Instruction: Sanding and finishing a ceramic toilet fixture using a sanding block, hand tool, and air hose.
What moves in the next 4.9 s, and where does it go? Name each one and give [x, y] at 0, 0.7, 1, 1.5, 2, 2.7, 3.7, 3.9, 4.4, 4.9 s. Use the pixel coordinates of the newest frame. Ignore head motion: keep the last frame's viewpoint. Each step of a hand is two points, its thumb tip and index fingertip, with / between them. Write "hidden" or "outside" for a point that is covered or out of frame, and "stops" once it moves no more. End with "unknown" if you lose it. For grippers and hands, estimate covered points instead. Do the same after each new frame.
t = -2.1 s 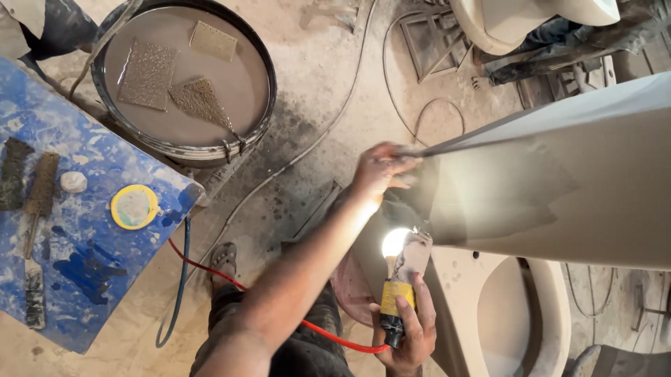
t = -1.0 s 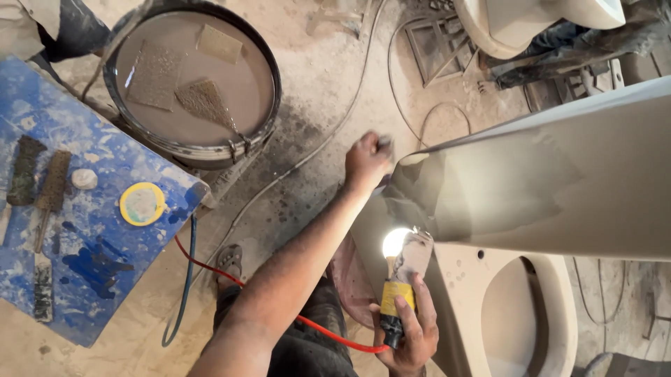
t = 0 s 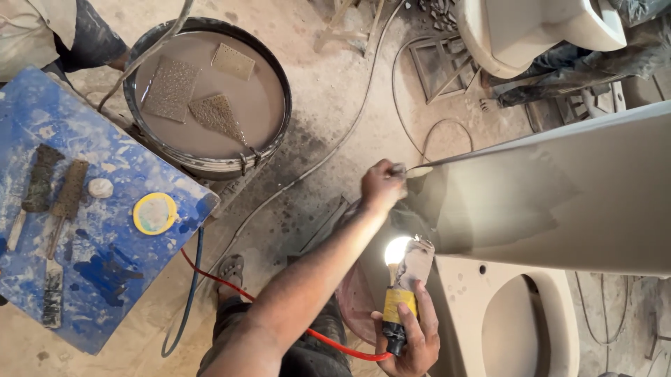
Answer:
work lamp with yellow grip and red cord: [403, 290] [401, 291] [401, 290] [403, 285] [402, 291] [407, 295] [414, 298] [411, 299] [407, 307] [399, 308]
small dark sanding pad: [397, 171] [391, 156] [431, 174] [403, 152] [397, 173] [450, 149] [420, 134] [430, 163] [468, 163] [439, 167]
left hand: [402, 172]/[398, 172] [401, 160]/[397, 160] [424, 161]/[423, 159] [415, 166]/[413, 165] [407, 171]/[404, 172] [439, 144]/[438, 145] [423, 152]/[417, 150] [434, 160]/[429, 158] [455, 146]/[452, 147] [437, 153]/[438, 152]
right hand: [379, 315]/[403, 305] [375, 311]/[403, 302] [374, 311]/[403, 302] [377, 310]/[406, 300] [374, 314]/[404, 305] [381, 315]/[409, 308] [387, 320]/[415, 314] [382, 317]/[412, 312] [376, 325]/[409, 321] [373, 324]/[401, 319]

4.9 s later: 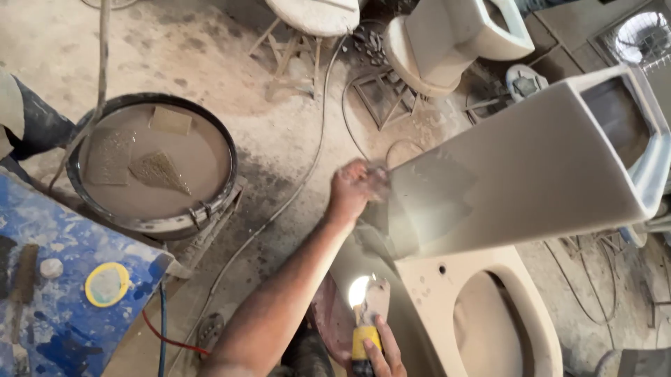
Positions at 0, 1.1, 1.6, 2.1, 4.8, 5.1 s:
work lamp with yellow grip and red cord: [368, 326] [366, 311] [381, 311] [393, 311] [382, 271] [371, 263]
small dark sanding pad: [379, 183] [80, 363] hidden hidden outside outside
yellow rectangular sponge: [110, 156] [110, 156] [96, 163] [161, 180] [324, 228] [237, 220]
left hand: [374, 170]/[374, 169] [111, 375]/[101, 349] [132, 176]/[98, 144] [175, 179]/[171, 182] [312, 230]/[315, 217] [230, 220]/[223, 212]

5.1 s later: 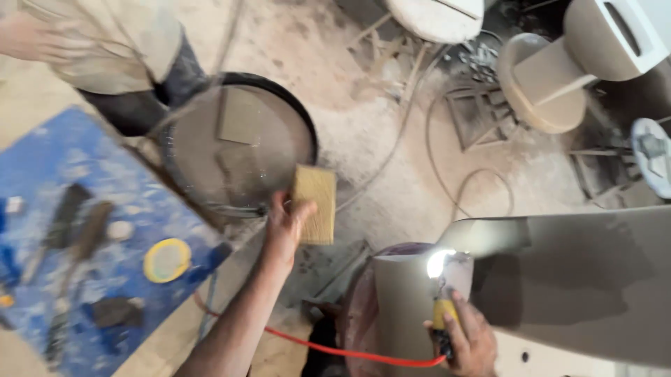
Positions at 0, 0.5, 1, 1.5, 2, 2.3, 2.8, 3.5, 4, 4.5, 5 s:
work lamp with yellow grip and red cord: [448, 298] [472, 290] [442, 299] [452, 316] [430, 280] [410, 278] [367, 341] [324, 365] [370, 272] [354, 256] [346, 254]
yellow rectangular sponge: [313, 204] [282, 138] stops
yellow-handled brush: outside outside outside [419, 228] [319, 294] [228, 341] outside [28, 299] [28, 299] hidden hidden
unglazed ceramic toilet: [535, 309] [535, 309] [535, 309] [535, 309] [535, 309] [535, 309] [535, 309] [535, 309] [543, 293] [522, 299] [514, 300]
left hand: [313, 203]/[302, 191] [64, 297]/[45, 285] outside [409, 243]/[411, 227] [307, 310]/[311, 283] [221, 366]/[222, 329] [20, 266]/outside outside/[311, 348] [361, 297]/[359, 262] [341, 273]/[350, 241] [334, 270]/[341, 239]
right hand: [428, 323]/[453, 314] [450, 305]/[476, 297] [422, 321]/[448, 305] [422, 335]/[460, 328] [410, 304]/[424, 286] [392, 305]/[397, 283] [344, 365]/[364, 353] outside outside [459, 371]/outside [459, 367]/outside

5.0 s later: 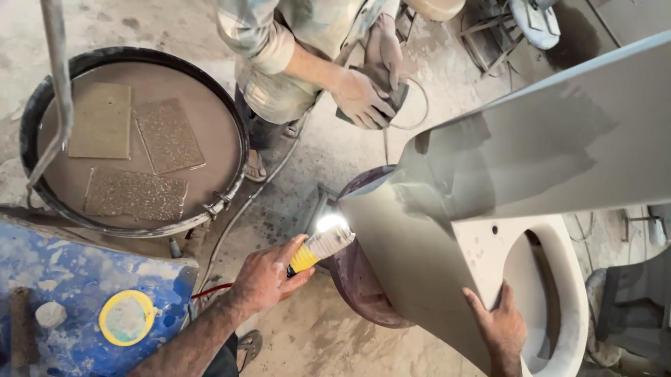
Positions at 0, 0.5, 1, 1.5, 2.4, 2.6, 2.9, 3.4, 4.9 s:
unglazed ceramic toilet: [493, 209] [491, 207] [492, 227] [485, 218] [482, 220] stops
right hand: [465, 292]/[503, 282] [464, 288]/[502, 283] [461, 308]/[498, 299] [464, 296]/[503, 285] [469, 301]/[508, 289] [471, 304]/[509, 294] [472, 307]/[512, 296] [475, 308]/[514, 300] [479, 307]/[516, 296]

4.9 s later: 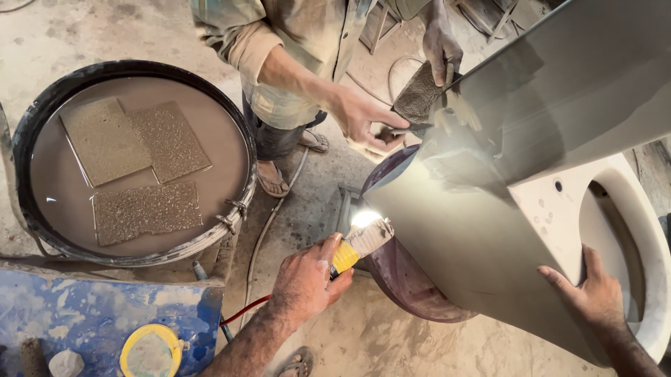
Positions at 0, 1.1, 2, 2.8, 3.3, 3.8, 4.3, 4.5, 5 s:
right hand: [542, 272]/[581, 251] [547, 275]/[584, 253] [546, 273]/[585, 251] [545, 272]/[583, 251] [549, 276]/[588, 253] [551, 278]/[588, 256] [553, 276]/[591, 255] stops

